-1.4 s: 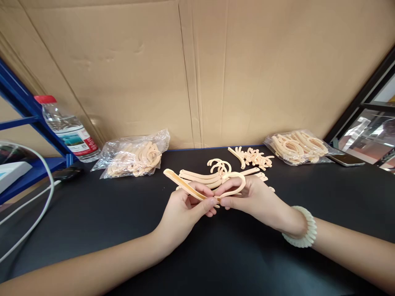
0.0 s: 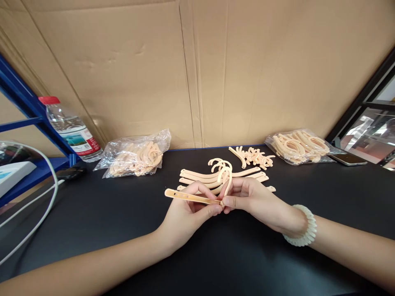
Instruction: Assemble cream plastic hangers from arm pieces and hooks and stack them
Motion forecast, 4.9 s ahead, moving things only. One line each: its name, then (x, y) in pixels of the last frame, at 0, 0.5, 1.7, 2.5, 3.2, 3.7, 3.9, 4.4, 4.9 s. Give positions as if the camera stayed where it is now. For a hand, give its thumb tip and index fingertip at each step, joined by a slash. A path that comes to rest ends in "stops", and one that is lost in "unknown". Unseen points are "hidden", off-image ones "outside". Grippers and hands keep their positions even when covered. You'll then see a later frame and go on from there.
cream plastic hanger arm: (193, 198) (194, 197) (194, 182) (192, 179) (189, 180) (186, 182) (185, 182) (190, 185) (191, 186)
cream plastic hanger hook: (226, 178) (228, 180) (223, 177) (208, 174) (205, 178) (205, 185) (204, 185) (207, 187) (208, 191)
cream plastic hanger arm: (238, 155) (238, 155) (238, 155) (238, 153) (225, 141) (224, 153) (241, 166) (234, 169) (230, 176)
left hand: (225, 206)/(214, 203) (225, 208)/(213, 204) (221, 198)/(211, 195) (221, 198)/(218, 192) (222, 195)/(212, 194) (221, 196)/(215, 197) (219, 196)/(214, 196) (221, 201)/(218, 203) (221, 207)/(218, 205)
right hand: (218, 203)/(221, 203) (218, 205)/(224, 203) (218, 197)/(216, 200) (245, 164)/(241, 169) (247, 151)/(237, 156) (227, 182)/(225, 177) (224, 188)/(221, 183) (220, 196)/(214, 195) (220, 201)/(222, 206)

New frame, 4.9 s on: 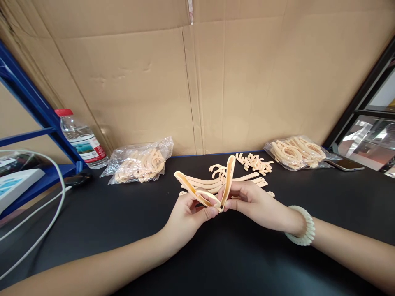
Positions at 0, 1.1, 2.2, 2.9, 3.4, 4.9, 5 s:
cream plastic hanger arm: (193, 192) (194, 183) (203, 199) (212, 206) (209, 203) (207, 188) (207, 188)
cream plastic hanger hook: (209, 196) (206, 178) (223, 178) (223, 177) (222, 177) (215, 170) (215, 170)
cream plastic hanger arm: (228, 182) (233, 178) (250, 208) (250, 205) (239, 204) hidden hidden
left hand: (221, 211)/(219, 210) (219, 200)/(212, 199) (199, 184)/(193, 187) (210, 207)/(211, 208) (216, 210)/(213, 184) (207, 189)/(208, 172) (205, 189)/(209, 174)
right hand: (221, 206)/(222, 210) (221, 203)/(224, 196) (264, 203)/(262, 206) (265, 201)/(262, 199) (221, 208)/(227, 177) (221, 182)/(221, 169) (222, 180)/(222, 170)

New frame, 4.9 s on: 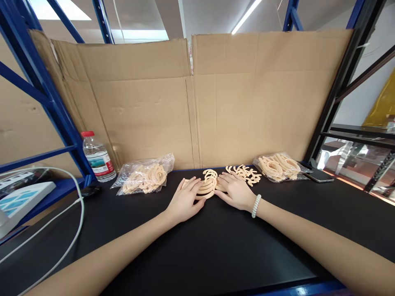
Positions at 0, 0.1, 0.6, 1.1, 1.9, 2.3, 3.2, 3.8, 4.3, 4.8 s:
cream plastic hanger arm: (204, 197) (204, 197) (204, 197) (204, 197) (204, 197) (204, 197) (202, 195) (198, 186) (195, 187) (194, 187)
cream plastic hanger hook: (210, 181) (210, 181) (210, 181) (210, 181) (210, 181) (210, 181) (211, 177) (204, 162) (200, 169) (200, 169)
cream plastic hanger arm: hidden hidden (223, 207) (223, 207) (223, 207) (223, 207) (224, 186) (221, 180) stops
small cream hanger end piece: hidden hidden hidden hidden hidden (253, 173) (249, 169) (245, 175) (248, 168) (247, 172)
left hand: (204, 198)/(205, 183) (202, 198)/(205, 185) (203, 200)/(203, 194) (201, 201)/(202, 198) (201, 199)/(203, 199) (201, 200)/(203, 200) (200, 194)/(201, 197) (199, 187)/(200, 185) stops
right hand: (215, 191)/(216, 181) (216, 190)/(216, 182) (219, 182)/(221, 186) (238, 174)/(238, 183) (253, 173)/(254, 173) (257, 177)/(251, 178) (249, 168)/(249, 171) (243, 169)/(244, 172) (240, 176)/(242, 177) (240, 177)/(242, 182)

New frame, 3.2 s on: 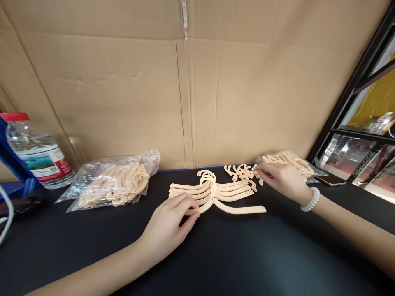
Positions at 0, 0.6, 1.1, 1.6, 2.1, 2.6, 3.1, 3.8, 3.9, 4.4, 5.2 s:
cream plastic hanger arm: (196, 210) (191, 198) (186, 199) (185, 200) (186, 200) (186, 201) (189, 201) (187, 202) (192, 215) (198, 230) (183, 238)
cream plastic hanger hook: (209, 183) (200, 163) (194, 173) (195, 173) (198, 176) (198, 182) (198, 163) (197, 164) (212, 177) (211, 196) (207, 203)
cream plastic hanger arm: (238, 210) (232, 199) (229, 197) (229, 197) (229, 199) (229, 198) (226, 198) (229, 198) (238, 220) stops
small cream hanger end piece: (256, 171) (256, 182) (259, 172) (259, 178) (254, 181) (255, 178) (259, 179) (268, 188) (274, 211) (272, 211) (271, 211)
left hand: (195, 211)/(196, 215) (192, 202)/(194, 198) (192, 200)/(193, 198) (191, 201)/(193, 199) (191, 202)/(193, 200) (190, 203)/(192, 201) (189, 201)/(196, 201) (191, 205)/(192, 202) (194, 217)/(196, 215) (198, 224)/(196, 225) (186, 205)/(198, 190)
right hand: (258, 171)/(256, 173) (258, 175)/(257, 179) (253, 185)/(254, 185) (253, 187)/(255, 194) (251, 191)/(248, 195) (249, 190)/(251, 194) (248, 190)/(253, 194) (269, 184)/(276, 189) (272, 203)/(281, 205) (261, 200)/(269, 203) (238, 178)/(230, 177)

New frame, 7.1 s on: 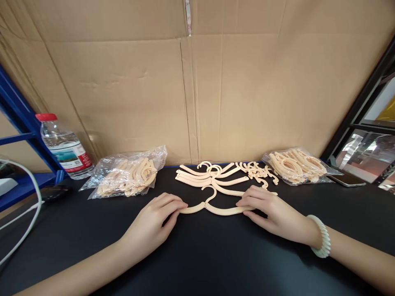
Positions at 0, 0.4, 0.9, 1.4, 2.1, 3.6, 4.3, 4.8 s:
small cream hanger end piece: (269, 195) (261, 203) stops
cream plastic hanger: (212, 182) (212, 182) (212, 182) (212, 182) (212, 182) (192, 162) (204, 188) (206, 191)
small cream hanger end piece: hidden hidden hidden (263, 181) (261, 180) (276, 169) (268, 179) (264, 181)
left hand: (179, 210)/(189, 210) (179, 211)/(187, 207) (173, 195)/(178, 189) (175, 196)/(179, 191) (180, 194)/(184, 187) (173, 190)/(182, 182) (176, 196)/(184, 196) (177, 198)/(185, 195)
right hand: (246, 209)/(239, 213) (250, 201)/(242, 198) (277, 175)/(272, 178) (269, 184)/(262, 190) (265, 181)/(260, 185) (265, 181)/(267, 175) (262, 189)/(265, 193) (258, 191)/(261, 195)

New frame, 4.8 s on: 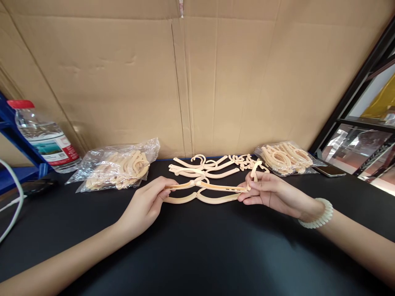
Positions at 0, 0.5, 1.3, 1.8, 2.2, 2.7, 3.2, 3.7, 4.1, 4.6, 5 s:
cream plastic hanger: (198, 183) (199, 183) (198, 181) (196, 170) (197, 177) (196, 203) (201, 201) stops
small cream hanger end piece: (254, 172) (253, 173) (258, 172) (260, 171) (266, 172) (257, 196) (255, 193) (253, 197) (254, 190) stops
left hand: (168, 189)/(177, 187) (168, 189)/(177, 188) (168, 190)/(177, 188) (168, 189)/(177, 185) (166, 198)/(166, 197) (164, 207)/(163, 215) (167, 207)/(173, 205) (167, 203)/(174, 203) (167, 200)/(172, 201) (163, 197)/(169, 198) (162, 198)/(170, 197)
right hand: (248, 181)/(250, 185) (247, 182)/(251, 187) (246, 186)/(252, 186) (248, 181)/(243, 179) (265, 168)/(261, 168) (259, 194)/(257, 192) (255, 188)/(254, 190) (244, 207)/(231, 187) (249, 199)/(240, 189) (249, 195)/(241, 189) (248, 196)/(239, 188)

